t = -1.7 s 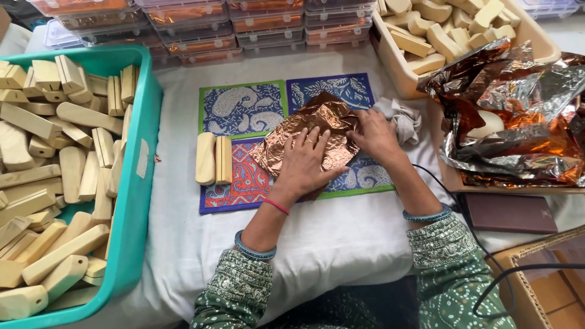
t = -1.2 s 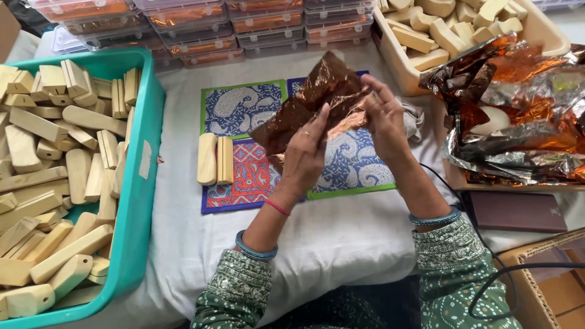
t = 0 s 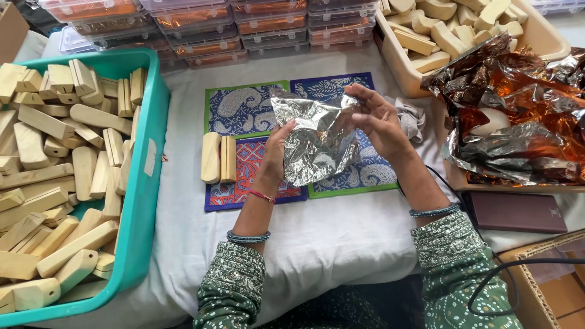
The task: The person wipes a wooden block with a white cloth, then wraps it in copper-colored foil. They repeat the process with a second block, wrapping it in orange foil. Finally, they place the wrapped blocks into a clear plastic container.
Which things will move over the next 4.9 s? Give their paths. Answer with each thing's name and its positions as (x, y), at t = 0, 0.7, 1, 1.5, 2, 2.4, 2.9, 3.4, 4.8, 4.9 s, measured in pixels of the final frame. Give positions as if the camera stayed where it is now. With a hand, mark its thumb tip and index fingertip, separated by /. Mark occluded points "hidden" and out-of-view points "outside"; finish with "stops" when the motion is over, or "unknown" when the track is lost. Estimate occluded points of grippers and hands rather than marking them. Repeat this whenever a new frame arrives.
copper-colored foil sheet: (315, 135) (316, 140) (311, 139) (319, 140) (317, 141) (315, 141) (317, 147) (325, 135) (327, 150) (326, 150)
grooved wooden block: (229, 159) (229, 159) (229, 159) (229, 159) (229, 159) (229, 159) (229, 159) (229, 159) (325, 123) (322, 124)
left hand: (292, 121)/(303, 117) (294, 129)/(303, 130) (294, 127)/(302, 125) (292, 126)/(301, 123) (283, 126)/(266, 105) (337, 159)/(327, 132) (355, 182)/(339, 141) (359, 180)/(341, 137) (364, 185)/(343, 142) (364, 186)/(342, 138)
right hand: (355, 117)/(353, 87) (359, 111)/(332, 107) (365, 106)/(361, 85) (346, 127)/(337, 106) (339, 147)/(339, 117) (337, 152)/(342, 120) (343, 160)/(345, 137) (267, 158)/(253, 150) (328, 132)/(325, 116) (329, 131)/(324, 115)

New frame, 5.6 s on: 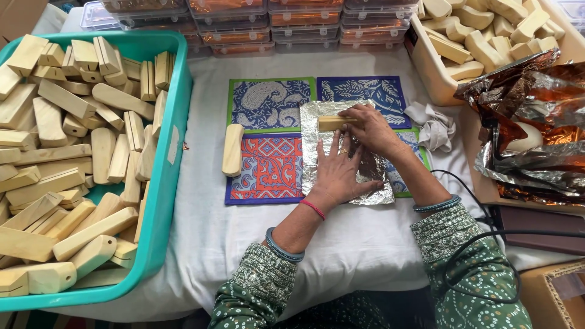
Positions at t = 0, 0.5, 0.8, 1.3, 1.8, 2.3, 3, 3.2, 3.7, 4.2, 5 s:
copper-colored foil sheet: (346, 149) (346, 149) (346, 152) (344, 151) (345, 152) (346, 156) (347, 160) (347, 162) (345, 162) (344, 162) (338, 163)
grooved wooden block: (338, 123) (341, 122) (341, 122) (341, 122) (340, 120) (341, 121) (342, 126) (344, 129) (342, 137) hidden hidden
left hand: (382, 188)/(363, 138) (383, 188)/(364, 140) (382, 188)/(364, 141) (381, 187)/(364, 141) (367, 153)/(351, 130) (335, 135)/(328, 110) (335, 137)/(333, 95) (333, 139)/(335, 105) (324, 132)/(328, 131) (319, 138)/(325, 135) (309, 130)/(299, 136)
right hand: (344, 128)/(340, 116) (358, 107)/(360, 94) (358, 110)/(361, 95) (366, 112)/(361, 95) (363, 114)/(362, 108) (361, 114)/(362, 110) (365, 122)/(363, 118) (364, 127)/(363, 121) (367, 137)/(363, 131) (361, 140)/(370, 132) (351, 139)/(350, 124)

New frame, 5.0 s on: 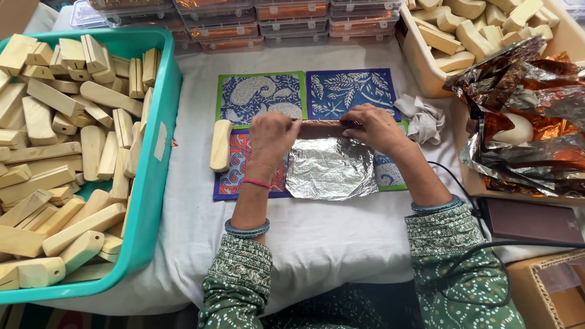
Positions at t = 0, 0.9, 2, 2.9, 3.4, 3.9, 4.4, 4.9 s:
copper-colored foil sheet: (330, 159) (335, 160) (331, 159) (330, 160) (327, 159) (323, 154) (320, 153) (321, 132)
left hand: (300, 126)/(291, 133) (321, 137)/(318, 121) (317, 136)/(318, 122) (311, 142)/(312, 125) (310, 140)/(313, 124) (301, 130)/(306, 119) (294, 130)/(297, 121) (349, 179)/(337, 162)
right hand: (342, 135)/(342, 120) (373, 113)/(374, 106) (345, 139)/(349, 124) (344, 139)/(340, 122) (343, 144)/(341, 128) (336, 135)/(331, 127) (336, 144)/(328, 134) (343, 130)/(335, 114)

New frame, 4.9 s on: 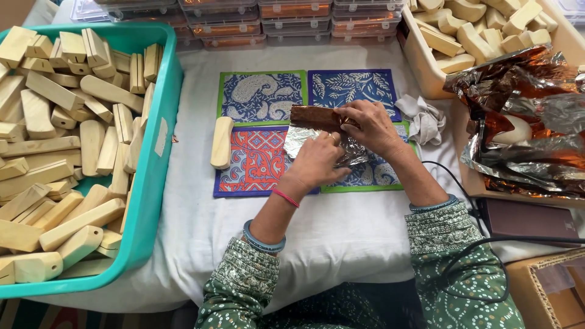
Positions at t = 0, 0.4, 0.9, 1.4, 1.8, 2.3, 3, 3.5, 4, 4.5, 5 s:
copper-colored foil sheet: (322, 128) (322, 130) (321, 130) (321, 130) (321, 131) (329, 134) (330, 132) (330, 131) (327, 137) (327, 140) (325, 144)
left hand: (349, 175)/(337, 159) (351, 178)/(339, 161) (352, 182)/(340, 164) (353, 179)/(340, 162) (350, 178)/(340, 163) (315, 127)/(313, 113) (312, 132)/(315, 116) (315, 126)/(311, 122) (312, 135)/(309, 130) (313, 131)/(308, 132) (319, 157)/(312, 136)
right hand: (344, 127)/(337, 110) (344, 125)/(338, 110) (343, 127)/(337, 110) (343, 123)/(339, 112) (343, 128)/(341, 119) (343, 132)/(339, 116) (343, 130)/(343, 118) (343, 130)/(341, 115) (344, 140)/(341, 127) (340, 148)/(341, 134) (340, 156)/(335, 137)

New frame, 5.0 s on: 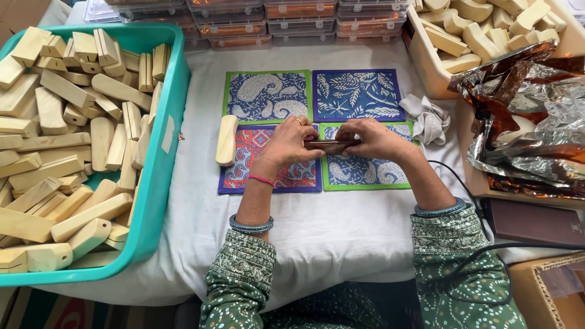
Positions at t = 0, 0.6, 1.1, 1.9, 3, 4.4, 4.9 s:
copper-colored foil sheet: (329, 145) (323, 122) (287, 155) (249, 155) stops
smooth rounded wooden block: (227, 141) (227, 141) (227, 141) (227, 141) (223, 105) (359, 127) (361, 126)
orange foil sheet: hidden hidden hidden hidden hidden (575, 101) (544, 80)
left hand: (323, 158)/(316, 136) (305, 135)/(296, 132) (207, 83)/(216, 83) (197, 83)/(207, 88) (227, 111)/(214, 108) (346, 139)/(346, 114) (347, 138)/(348, 112)
right hand: (344, 157)/(339, 138) (346, 118)/(345, 106) (305, 136)/(300, 122) (245, 136)/(244, 115) (359, 139)/(361, 121) outside outside

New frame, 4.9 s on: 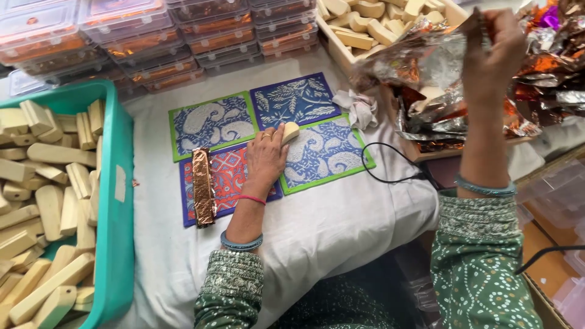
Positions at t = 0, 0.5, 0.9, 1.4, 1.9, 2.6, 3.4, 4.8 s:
smooth rounded wooden block: (287, 133) (271, 138) (271, 138) (271, 138) (261, 143) (313, 76) (282, 134) (271, 122)
orange foil sheet: (420, 59) (287, 76) (264, 92) (241, 119) (216, 119) (297, 131) (275, 143) (274, 149)
left hand: (288, 147)/(281, 124) (250, 122)/(247, 110) (249, 120)/(261, 116) (235, 124)/(244, 117) (233, 119)/(208, 113) (295, 156)/(273, 111) (249, 138)/(223, 123) (328, 181)/(318, 154)
right hand: (472, 26)/(474, 35) (326, 82)/(326, 82) (309, 94)/(314, 88) (280, 141)/(274, 138) (275, 149)/(268, 129) (319, 84)/(319, 78) (290, 144)/(293, 128) (282, 128)/(280, 114)

